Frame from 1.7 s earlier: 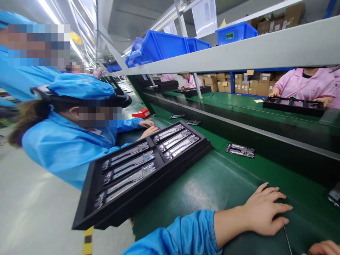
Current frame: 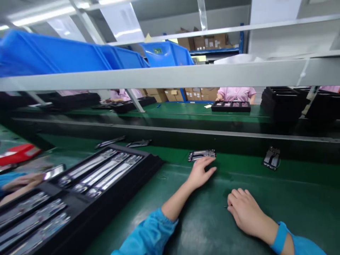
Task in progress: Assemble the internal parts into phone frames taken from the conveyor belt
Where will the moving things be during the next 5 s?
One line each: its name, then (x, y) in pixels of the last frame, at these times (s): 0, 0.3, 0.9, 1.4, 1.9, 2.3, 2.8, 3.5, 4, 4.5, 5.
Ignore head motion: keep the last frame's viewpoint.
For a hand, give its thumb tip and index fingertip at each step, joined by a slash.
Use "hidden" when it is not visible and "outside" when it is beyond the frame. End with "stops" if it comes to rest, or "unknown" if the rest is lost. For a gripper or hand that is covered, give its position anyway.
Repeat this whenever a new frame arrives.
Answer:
phone frame with flex cable: (202, 154) (206, 153) (190, 167) (160, 194) stops
phone frame with flex cable: (272, 158) (272, 158) (274, 155) (222, 223) (218, 244) (216, 245) stops
left hand: (215, 168)/(215, 159) (206, 158)/(204, 146) unknown
right hand: (232, 207)/(231, 210) (261, 166)/(257, 165) (273, 160)/(278, 163) (234, 218)/(239, 212) (242, 251)/(248, 246) (240, 241)/outside (240, 237)/outside (244, 244)/outside (240, 239)/outside stops

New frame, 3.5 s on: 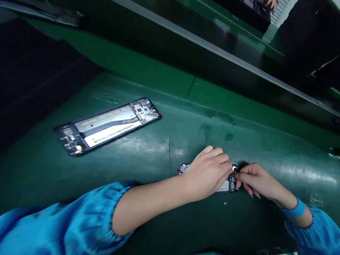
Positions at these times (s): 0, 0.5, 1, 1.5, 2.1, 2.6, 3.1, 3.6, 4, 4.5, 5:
left hand: (233, 169)/(227, 174) (233, 173)/(226, 177) (230, 171)/(224, 177) (230, 170)/(226, 175) (229, 170)/(225, 175) (227, 170)/(224, 176) (228, 168)/(225, 173) (230, 165)/(228, 168) (230, 164)/(230, 167) (230, 165)/(229, 167) (224, 191)/(231, 173)
right hand: (235, 176)/(237, 188) (232, 174)/(237, 189) (232, 171)/(237, 187) (233, 173)/(237, 187) (234, 171)/(237, 185) (235, 172)/(237, 184) (235, 172)/(236, 183) (235, 172)/(242, 186) (233, 170)/(237, 183) (234, 172)/(237, 183) (256, 168)/(248, 169)

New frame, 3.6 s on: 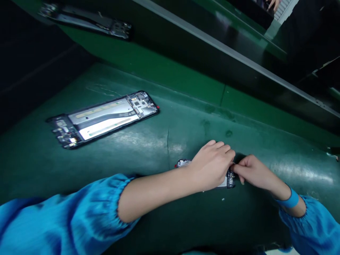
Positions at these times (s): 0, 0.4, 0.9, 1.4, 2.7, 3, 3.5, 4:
left hand: (228, 162)/(227, 165) (229, 161)/(228, 164) (229, 162)/(227, 164) (222, 188)/(230, 170) (229, 162)/(225, 165) (226, 163)/(224, 166) (227, 176)/(228, 167) (225, 195)/(231, 167)
right hand: (233, 169)/(240, 183) (231, 167)/(235, 180) (233, 169)/(235, 180) (254, 165)/(247, 166) (232, 172)/(235, 182) (232, 173)/(235, 183) (248, 156)/(242, 169) (240, 168)/(247, 182)

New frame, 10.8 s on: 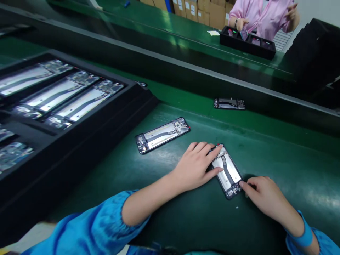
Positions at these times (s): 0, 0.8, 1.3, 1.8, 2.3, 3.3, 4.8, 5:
phone frame with flex cable: (226, 171) (232, 180) (232, 181) (233, 183) (233, 183) (232, 183) (231, 185) (228, 174)
left hand: (221, 167)/(223, 147) (220, 181)/(217, 168) (220, 181)/(217, 169) (224, 164)/(224, 168) (224, 165)/(224, 169) (228, 163)/(229, 171) (243, 170)/(245, 173) (239, 174)/(239, 170)
right hand: (241, 182)/(250, 198) (252, 176)/(256, 187) (251, 177)/(256, 188) (251, 178)/(257, 189) (251, 178)/(257, 190) (252, 178)/(255, 188) (249, 177)/(250, 188) (245, 174)/(246, 184)

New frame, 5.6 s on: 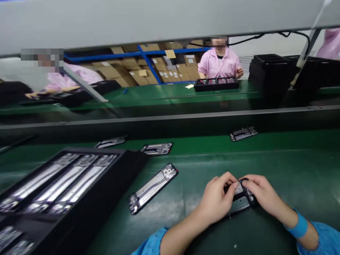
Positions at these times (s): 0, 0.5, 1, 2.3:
phone frame with flex cable: (237, 198) (239, 198) (241, 197) (229, 171)
left hand: (237, 184)/(238, 186) (237, 185)/(239, 188) (238, 184)/(240, 188) (236, 202)/(224, 167)
right hand: (242, 180)/(237, 187) (243, 182)/(244, 190) (244, 182)/(247, 190) (256, 160)/(258, 168)

